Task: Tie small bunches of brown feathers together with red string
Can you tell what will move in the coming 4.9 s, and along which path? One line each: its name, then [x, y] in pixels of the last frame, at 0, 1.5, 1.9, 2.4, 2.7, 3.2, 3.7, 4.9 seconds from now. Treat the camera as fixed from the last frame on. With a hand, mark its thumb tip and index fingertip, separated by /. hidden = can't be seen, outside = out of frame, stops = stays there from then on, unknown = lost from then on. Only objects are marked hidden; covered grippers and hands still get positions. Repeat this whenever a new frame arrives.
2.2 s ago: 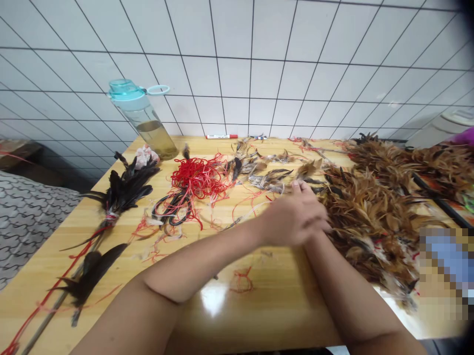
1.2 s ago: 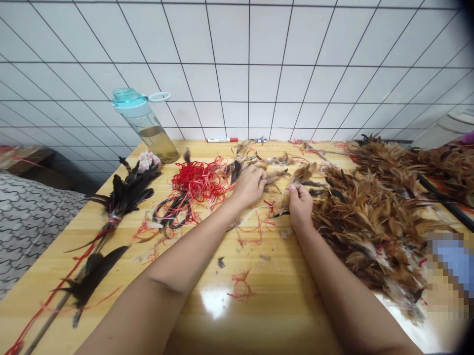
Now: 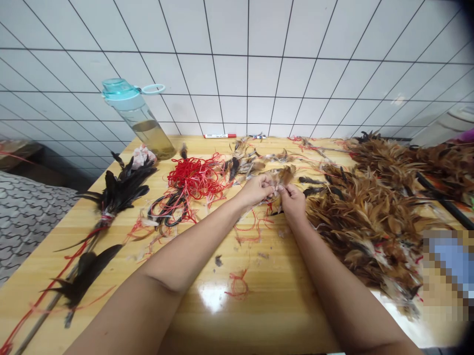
small bunch of brown feathers: [284, 176] [283, 180] [280, 178] [280, 183] [266, 173] [274, 180] stops
right hand: [280, 186]/[280, 194] [279, 187]/[277, 193] [274, 190]/[274, 196] [272, 192]/[271, 196] [274, 188]/[272, 188] [271, 191]/[269, 195] stops

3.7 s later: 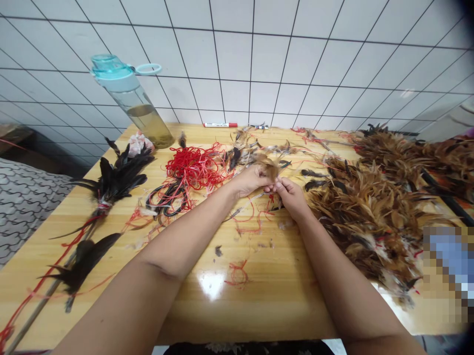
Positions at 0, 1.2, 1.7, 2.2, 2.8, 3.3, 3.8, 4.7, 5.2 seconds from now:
small bunch of brown feathers: [271, 171] [273, 172] [314, 163] [301, 168] [287, 174] [293, 169] [300, 164] hidden hidden
thin curved black feather: [274, 208] [274, 208] [286, 206] [275, 202] stops
left hand: [282, 183]/[277, 182] [285, 185]/[277, 184] [281, 205]/[274, 200] [273, 176]/[273, 176] [279, 179]/[278, 175] [267, 180]/[264, 181] [253, 185]/[256, 188] [256, 164]/[259, 163] [257, 165]/[258, 166]
right hand: [274, 182]/[274, 191] [274, 184]/[274, 187] [300, 170]/[295, 178] unknown

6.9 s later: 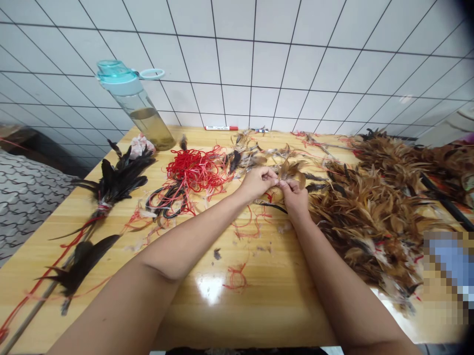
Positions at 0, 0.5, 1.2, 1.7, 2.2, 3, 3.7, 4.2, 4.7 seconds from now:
small bunch of brown feathers: [290, 172] [289, 173] [288, 174] [288, 171] [295, 168] [288, 175] [285, 173] [280, 178] [275, 173]
left hand: [279, 182]/[276, 181] [278, 181]/[276, 181] [282, 185]/[277, 183] [278, 180]/[273, 179] [258, 195]/[257, 196] [274, 179]/[271, 179] [282, 185]/[277, 186] [284, 187]/[276, 190] [283, 185]/[273, 188]
right hand: [280, 181]/[279, 185] [279, 182]/[278, 187] [275, 184]/[275, 190] [278, 182]/[278, 188] [284, 178]/[281, 185] [275, 183]/[273, 184] [277, 184]/[275, 190] [275, 189]/[272, 193] [275, 188]/[273, 195]

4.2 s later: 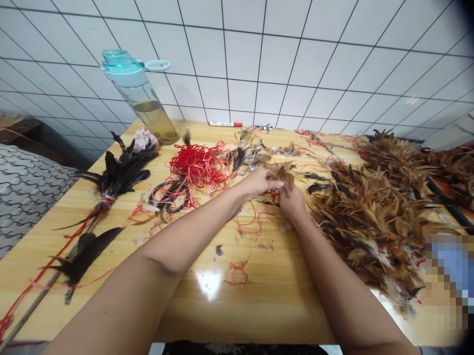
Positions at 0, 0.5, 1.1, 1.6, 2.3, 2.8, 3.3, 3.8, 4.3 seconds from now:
small bunch of brown feathers: [284, 177] [279, 171] [282, 182] [277, 170] [288, 174] [290, 173] [294, 173] [290, 177] [291, 177]
left hand: [289, 186]/[280, 189] [288, 183]/[277, 186] [285, 191]/[281, 185] [285, 183]/[273, 179] [287, 183]/[281, 183] [284, 180]/[279, 181] [280, 183]/[281, 181] [282, 182]/[281, 181] [283, 186]/[276, 181]

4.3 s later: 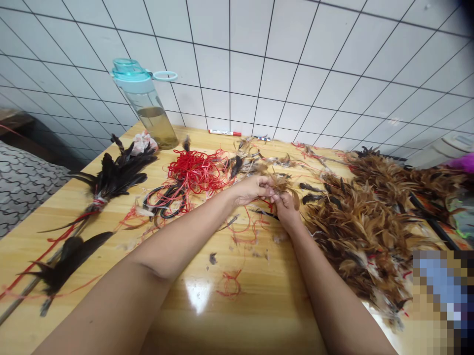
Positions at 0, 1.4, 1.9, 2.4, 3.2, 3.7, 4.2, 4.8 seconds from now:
small bunch of brown feathers: [286, 187] [285, 187] [275, 190] [278, 188] [285, 187] [284, 179] [288, 181] [288, 175]
single brown feather: hidden hidden hidden hidden hidden hidden [266, 178] [270, 160]
left hand: [278, 196]/[272, 191] [276, 192]/[273, 197] [268, 195]/[272, 194] [277, 192]/[279, 192] [261, 174]/[266, 171] [248, 170]/[249, 167] [260, 177]/[258, 177] [259, 167]/[257, 169]
right hand: [273, 193]/[272, 203] [279, 193]/[276, 195] [278, 198]/[271, 198] [279, 199]/[275, 200] [281, 194]/[277, 197] [280, 191]/[275, 198] [283, 190]/[277, 198] [284, 189]/[278, 197]

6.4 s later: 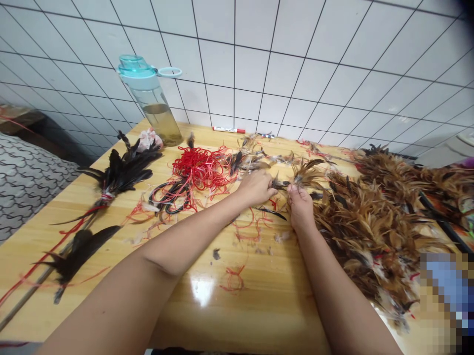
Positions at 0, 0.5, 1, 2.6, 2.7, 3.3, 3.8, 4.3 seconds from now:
small bunch of brown feathers: [304, 174] hidden hidden [306, 174] [307, 174] [313, 173] [301, 175] [282, 177]
slender dark brown feather: [278, 183] [281, 174] [282, 179] hidden hidden hidden hidden hidden
left hand: [275, 190]/[269, 188] [271, 178]/[271, 179] [275, 179]/[270, 182] [260, 181]/[261, 183] [258, 187]/[259, 189] [282, 180]/[282, 180] [282, 180]/[281, 181] [279, 190]/[276, 189]

